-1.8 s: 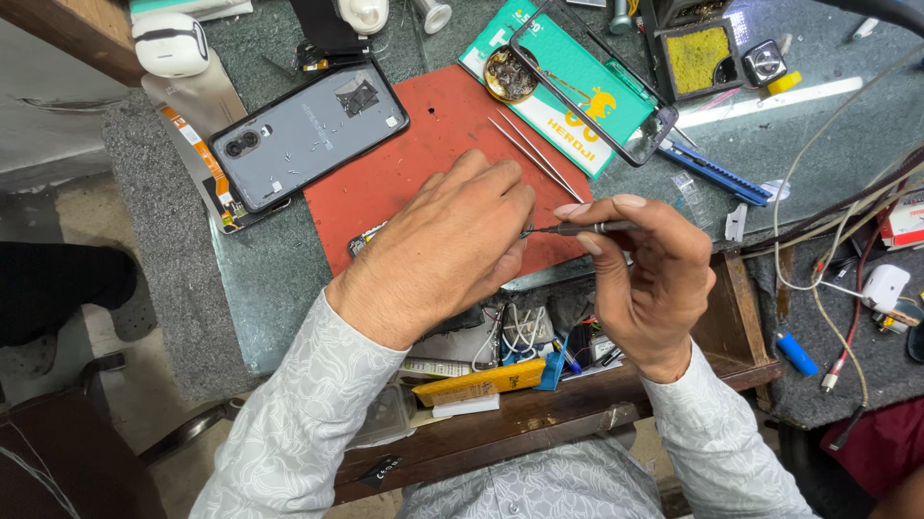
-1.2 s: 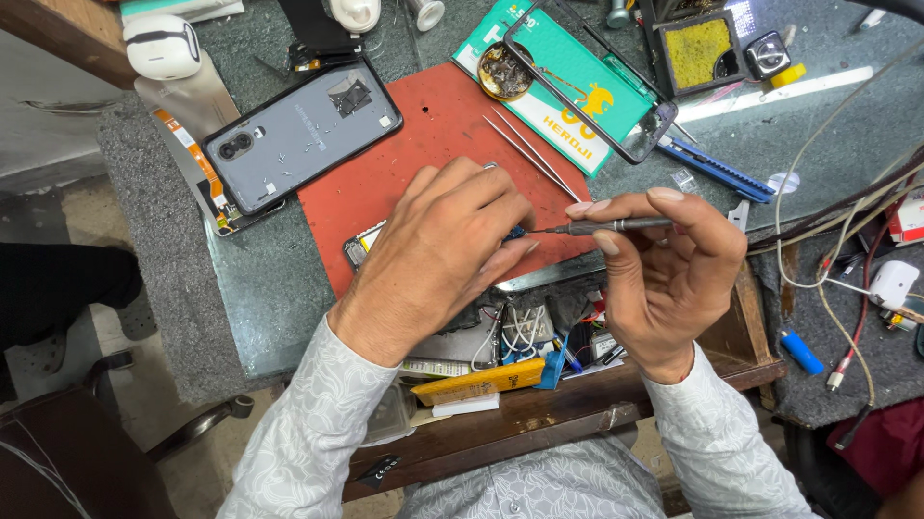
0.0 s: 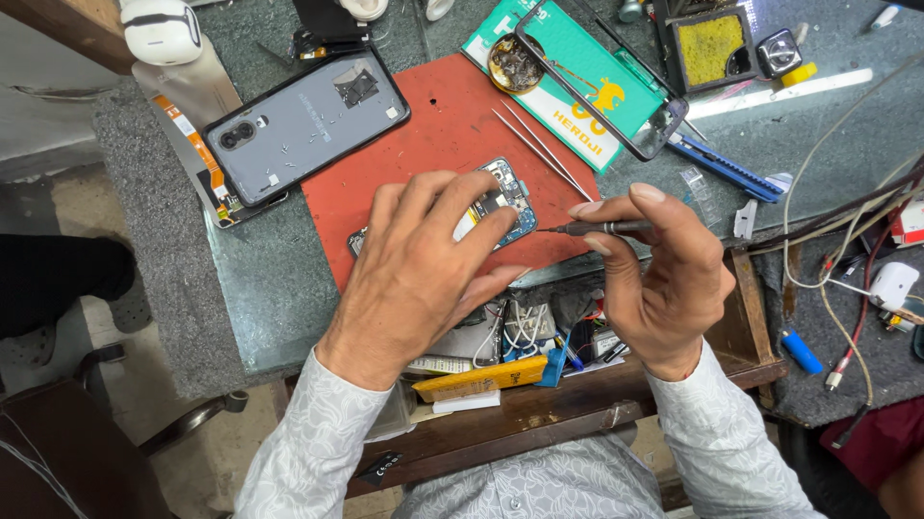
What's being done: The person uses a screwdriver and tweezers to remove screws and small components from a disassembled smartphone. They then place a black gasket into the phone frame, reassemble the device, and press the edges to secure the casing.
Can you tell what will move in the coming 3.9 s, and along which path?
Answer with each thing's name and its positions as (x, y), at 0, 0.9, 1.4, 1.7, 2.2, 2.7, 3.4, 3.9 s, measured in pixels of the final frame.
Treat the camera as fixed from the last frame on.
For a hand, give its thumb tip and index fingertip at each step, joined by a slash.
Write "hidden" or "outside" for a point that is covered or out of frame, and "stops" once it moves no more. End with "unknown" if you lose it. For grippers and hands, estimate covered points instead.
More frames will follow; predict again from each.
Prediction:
precision screwdriver with red cap: (603, 226) (581, 238) (577, 239) (577, 241) (577, 239) (573, 239) (552, 225) (546, 227)
left hand: (520, 280)/(508, 214) (506, 262)/(505, 217) (507, 263)/(506, 218) (507, 261)/(505, 219) (506, 261)/(504, 219) (506, 262)/(505, 217) (496, 261)/(493, 218) (498, 262)/(495, 218)
right hand: (597, 228)/(649, 190) (591, 242)/(619, 219) (584, 240)/(602, 230) (586, 243)/(605, 234) (587, 242)/(606, 229) (584, 242)/(603, 225) (543, 234)/(549, 197) (547, 226)/(540, 196)

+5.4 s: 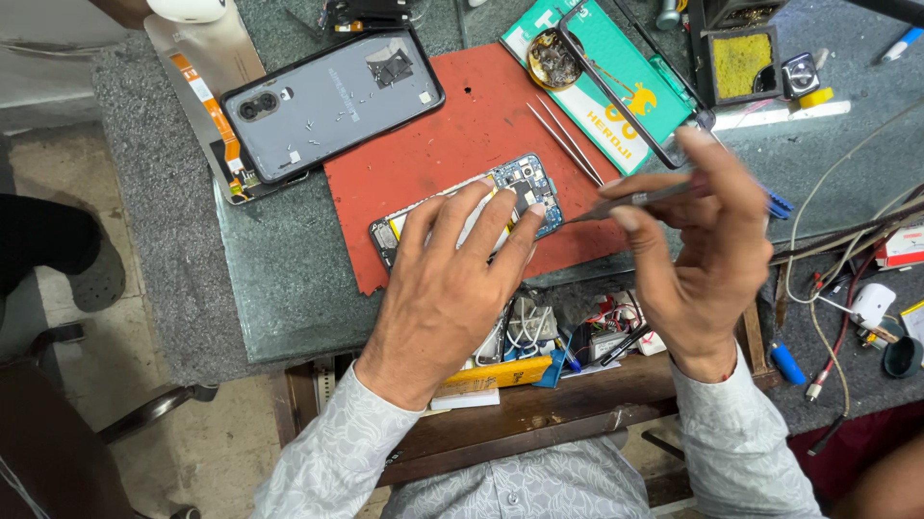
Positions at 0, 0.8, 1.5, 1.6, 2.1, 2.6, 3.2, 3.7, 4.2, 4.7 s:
precision screwdriver with red cap: (638, 199) (600, 188) (573, 181) (570, 179) (570, 183) (641, 191) (628, 183) (634, 188) (622, 178) (641, 176)
left hand: (517, 256)/(526, 211) (532, 256)/(519, 203) (530, 254)/(515, 200) (530, 254)/(513, 199) (531, 260)/(518, 204) (530, 260)/(513, 202) (534, 263)/(514, 207) (497, 257)/(467, 198) (365, 109)/(323, 76) (358, 49)/outside
right hand: (624, 201)/(695, 145) (595, 194)/(607, 181) (596, 193)/(565, 166) (594, 192)/(559, 164) (592, 196)/(561, 170) (638, 189)/(650, 172) (632, 189)/(636, 180) (630, 195)/(646, 178) (616, 205)/(629, 180) (618, 204)/(632, 179)

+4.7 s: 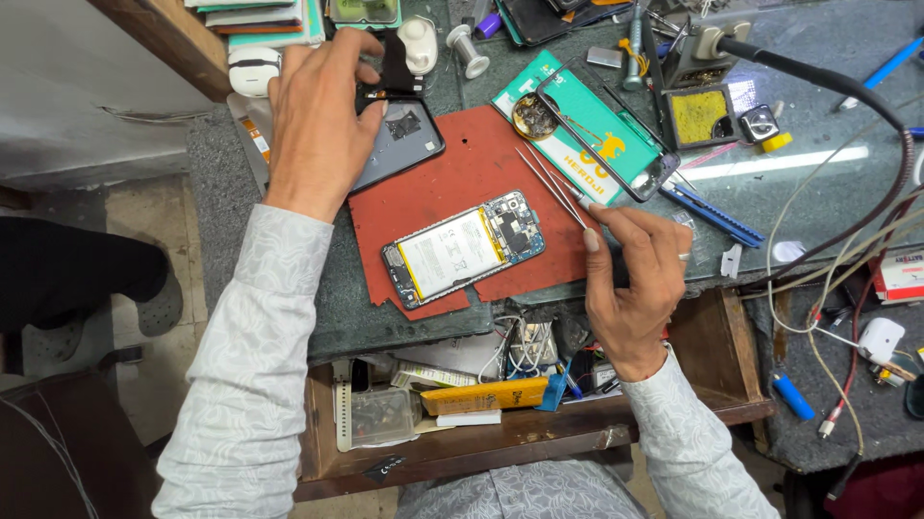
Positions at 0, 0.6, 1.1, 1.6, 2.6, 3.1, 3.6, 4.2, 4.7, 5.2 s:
precision screwdriver with red cap: (589, 205) (589, 205) (589, 205) (589, 205) (589, 205) (589, 205) (589, 205) (589, 205) (589, 205) (606, 215)
left hand: (385, 111)/(376, 48) (510, 286)/(509, 255) (497, 296)/(513, 265) (498, 298)/(513, 267) (501, 299)/(515, 263) (491, 297)/(515, 265) (491, 297)/(515, 265) (498, 305)/(519, 265) (507, 300)/(519, 263) (540, 266)/(535, 242)
right hand: (591, 230)/(599, 208) (575, 246)/(582, 231) (543, 255)/(548, 242) (542, 252)/(543, 237) (547, 258)/(549, 245) (540, 261)/(547, 253) (539, 261)/(545, 253) (540, 262)/(546, 257) (580, 247)/(585, 229) (573, 214)/(591, 194)

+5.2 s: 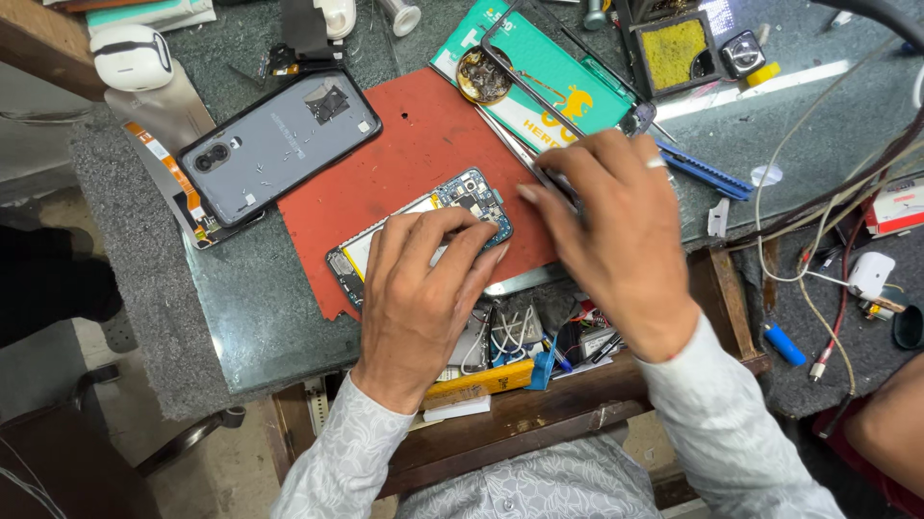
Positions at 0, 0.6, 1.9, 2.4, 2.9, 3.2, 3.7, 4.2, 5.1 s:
precision screwdriver with red cap: (566, 187) (576, 174) (628, 126) (632, 74) stops
metal tweezers: (520, 151) hidden (697, 130) (670, 164) (528, 198) (533, 195) (582, 199) (661, 238) (593, 276)
right hand: (531, 188)/(548, 163) (577, 133)/(592, 113) (634, 157)/(668, 161) (629, 150)/(645, 144) (508, 243)/(508, 225) (516, 238)/(514, 220) (590, 228)/(562, 192) (611, 233)/(580, 191) (544, 256)/(552, 239)

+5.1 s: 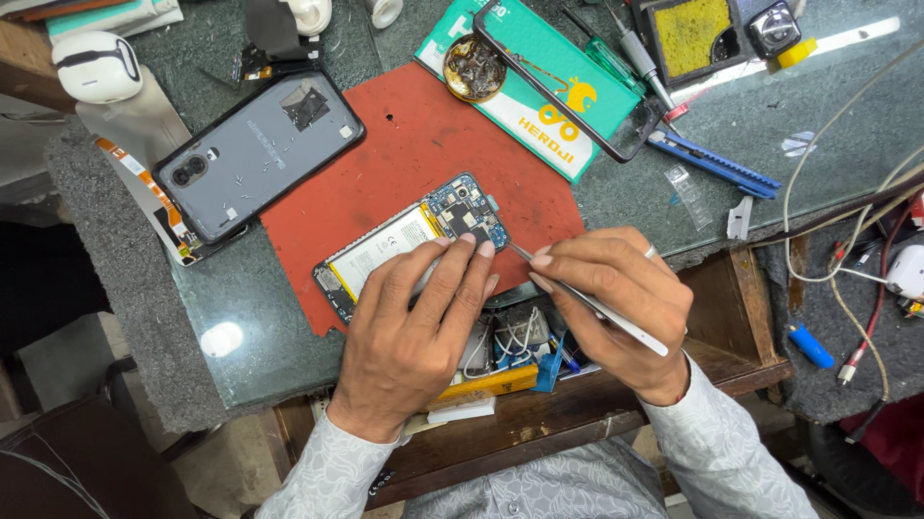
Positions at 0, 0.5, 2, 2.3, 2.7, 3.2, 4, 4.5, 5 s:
metal tweezers: (589, 301) (577, 311) (572, 307) (571, 305) (572, 305) (592, 275) (594, 213) (597, 219) (596, 224)
left hand: (489, 287)/(486, 245) (488, 288)/(485, 246) (483, 291)/(485, 250) (473, 290)/(487, 249) stops
right hand: (538, 273)/(544, 258) (535, 284)/(530, 266) (535, 280)/(527, 265) (535, 281)/(525, 263) (532, 277)/(526, 262) (542, 256)/(545, 239) (541, 229)/(541, 221) stops

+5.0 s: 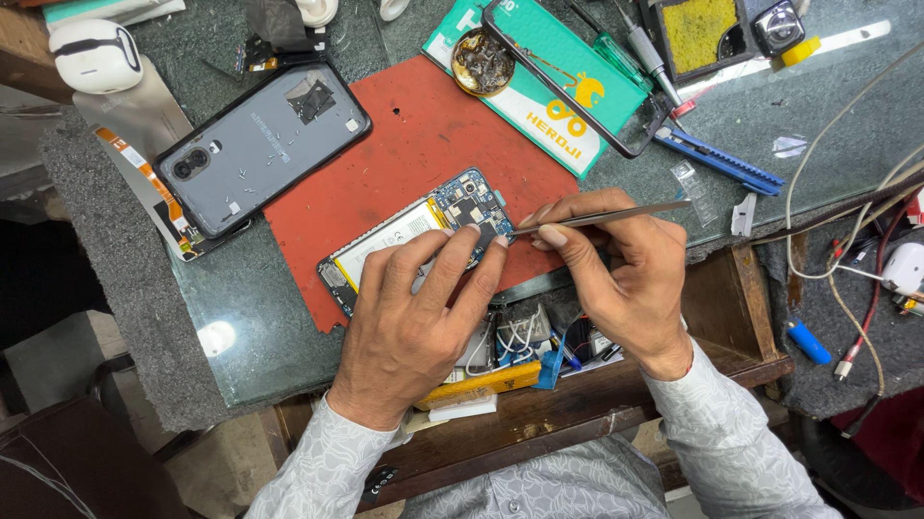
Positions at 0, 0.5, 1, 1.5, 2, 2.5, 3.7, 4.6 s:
metal tweezers: (602, 218) (602, 203) (602, 199) (610, 217) (597, 237) (591, 239) (575, 269) (574, 271)
left hand: (477, 284)/(494, 244) (475, 285)/(493, 243) (483, 288)/(495, 246) (473, 296)/(483, 248) (472, 299)/(478, 257) (471, 300)/(478, 258) (468, 298)/(466, 267) (470, 299)/(468, 264)
right hand: (550, 224)/(548, 217) (552, 217)/(558, 215) (551, 216)/(554, 214) (558, 222)/(554, 219) (540, 241)/(538, 232) (535, 243)/(534, 234) (524, 267)/(526, 253) (523, 266)/(524, 256)

